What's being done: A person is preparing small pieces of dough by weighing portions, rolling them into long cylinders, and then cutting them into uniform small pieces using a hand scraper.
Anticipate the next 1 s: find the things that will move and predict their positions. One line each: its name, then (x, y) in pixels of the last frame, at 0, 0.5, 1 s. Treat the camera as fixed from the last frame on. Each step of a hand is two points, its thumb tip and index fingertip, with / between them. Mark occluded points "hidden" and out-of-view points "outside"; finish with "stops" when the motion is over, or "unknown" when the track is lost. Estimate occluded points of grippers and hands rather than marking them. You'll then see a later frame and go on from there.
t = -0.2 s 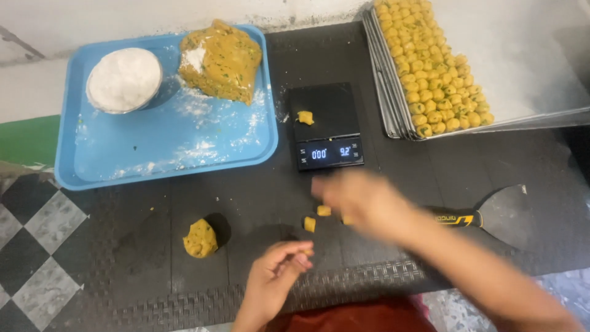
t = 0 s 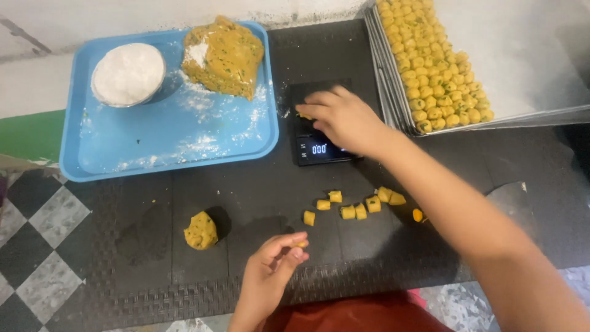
small yellow dough piece: (303, 114) (338, 156) hidden
tiny scrap of yellow dough: (301, 243) (294, 233) (298, 224)
left hand: (299, 249)/(307, 236) (291, 237)/(298, 230) (311, 226)/(305, 218)
right hand: (318, 123)/(299, 109) (329, 166)/(322, 158) (470, 12)/(460, 31)

